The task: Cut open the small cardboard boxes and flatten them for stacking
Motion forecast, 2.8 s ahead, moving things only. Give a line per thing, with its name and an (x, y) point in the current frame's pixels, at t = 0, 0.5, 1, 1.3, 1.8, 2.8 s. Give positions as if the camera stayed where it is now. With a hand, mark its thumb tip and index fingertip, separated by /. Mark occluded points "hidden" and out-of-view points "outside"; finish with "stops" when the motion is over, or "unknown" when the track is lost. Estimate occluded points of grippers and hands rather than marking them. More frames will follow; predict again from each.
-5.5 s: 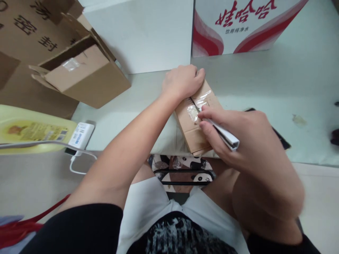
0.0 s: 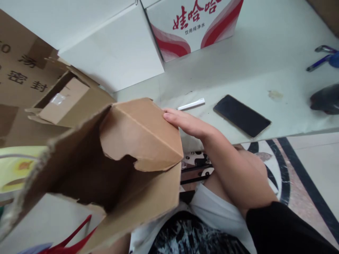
small brown cardboard box: (109, 169) (123, 156) (144, 127) (145, 126) (149, 130) (144, 113)
right hand: (157, 116)/(154, 120) (161, 115)/(171, 95) (165, 117)/(166, 96) (172, 110)/(170, 100) (177, 115)/(175, 104) (163, 126)/(161, 111)

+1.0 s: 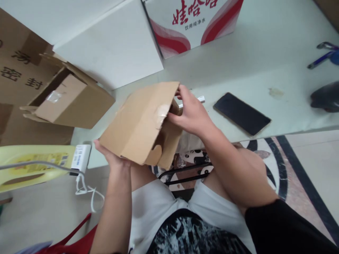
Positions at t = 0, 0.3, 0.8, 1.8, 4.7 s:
small brown cardboard box: (143, 126) (145, 124) (149, 129) (143, 111) hidden
left hand: (90, 140)/(119, 128) (87, 137)/(114, 126) (90, 139)/(118, 127) (111, 133)/(119, 136) (155, 125)/(156, 117)
right hand: (165, 115)/(166, 94) (172, 108)/(170, 97) (176, 114)/(175, 102) (163, 124)/(161, 109) unknown

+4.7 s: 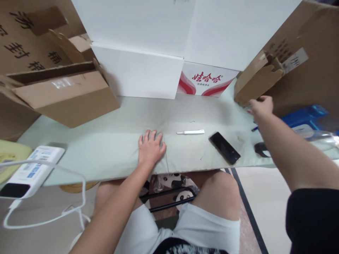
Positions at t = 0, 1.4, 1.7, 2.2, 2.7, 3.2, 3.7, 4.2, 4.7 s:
small brown cardboard box: (69, 95) (95, 103) (157, 101) (178, 120) (166, 137) (163, 150) (161, 150) (170, 149) (158, 130)
left hand: (162, 142)/(161, 134) (164, 145)/(163, 137) (163, 145)/(162, 137) (150, 136)/(151, 136) (162, 132)/(146, 114) (158, 126)/(144, 117) (156, 148)/(144, 137) (179, 182)/(166, 147) (145, 152)/(153, 147)

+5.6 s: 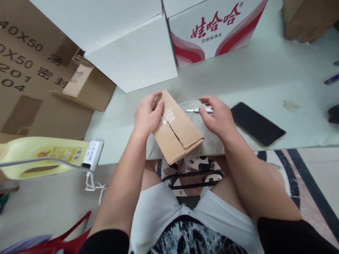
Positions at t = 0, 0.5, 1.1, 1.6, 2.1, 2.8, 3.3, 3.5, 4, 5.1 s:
small brown cardboard box: (176, 128) (175, 129) (183, 133) (183, 134) (180, 135) (179, 134) (179, 134) (179, 135) (180, 135) (184, 131)
white utility knife: (201, 110) (204, 107) (211, 102) (235, 125) (201, 138) (192, 140) (191, 141) (189, 138) (189, 142) (208, 112)
left hand: (162, 101)/(163, 94) (165, 116)/(163, 94) (175, 117)/(168, 97) (174, 98)/(169, 97) (174, 98)/(170, 101) (173, 98)/(170, 101) (174, 98)/(170, 101) (174, 98)/(170, 101) (174, 98)/(170, 101) (159, 101)/(165, 89)
right hand: (199, 110)/(195, 101) (203, 111)/(200, 108) (215, 89)/(205, 85) (196, 115)/(197, 110) (176, 131)/(177, 126) (176, 132)/(179, 127) (177, 133)/(180, 129) (177, 132)/(179, 128) (180, 135)/(181, 131) (208, 114)/(205, 100)

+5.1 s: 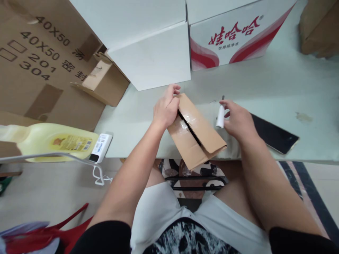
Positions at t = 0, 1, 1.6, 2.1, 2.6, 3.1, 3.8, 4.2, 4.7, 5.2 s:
small brown cardboard box: (195, 131) (168, 145) (187, 118) (179, 120) (171, 117) (157, 126) (175, 133) (178, 138) (194, 157) (185, 147)
white utility knife: (221, 114) (216, 101) stops
right hand: (219, 117)/(217, 104) (195, 148)/(190, 141) (210, 105)/(200, 107) (191, 133)/(188, 107) (194, 122)/(188, 119) (199, 115)/(193, 117) (197, 121)/(197, 120) (200, 114)/(197, 107) unknown

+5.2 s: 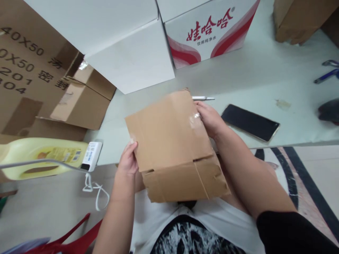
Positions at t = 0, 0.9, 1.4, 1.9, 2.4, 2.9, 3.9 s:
small brown cardboard box: (175, 147) (169, 65) (271, 27) outside outside outside outside
black smartphone: (251, 123) (251, 123) (251, 123) (251, 123) (251, 123) (245, 122) (230, 110)
left hand: (138, 142)/(139, 139) (157, 121)/(157, 119) (165, 126)/(166, 119) stops

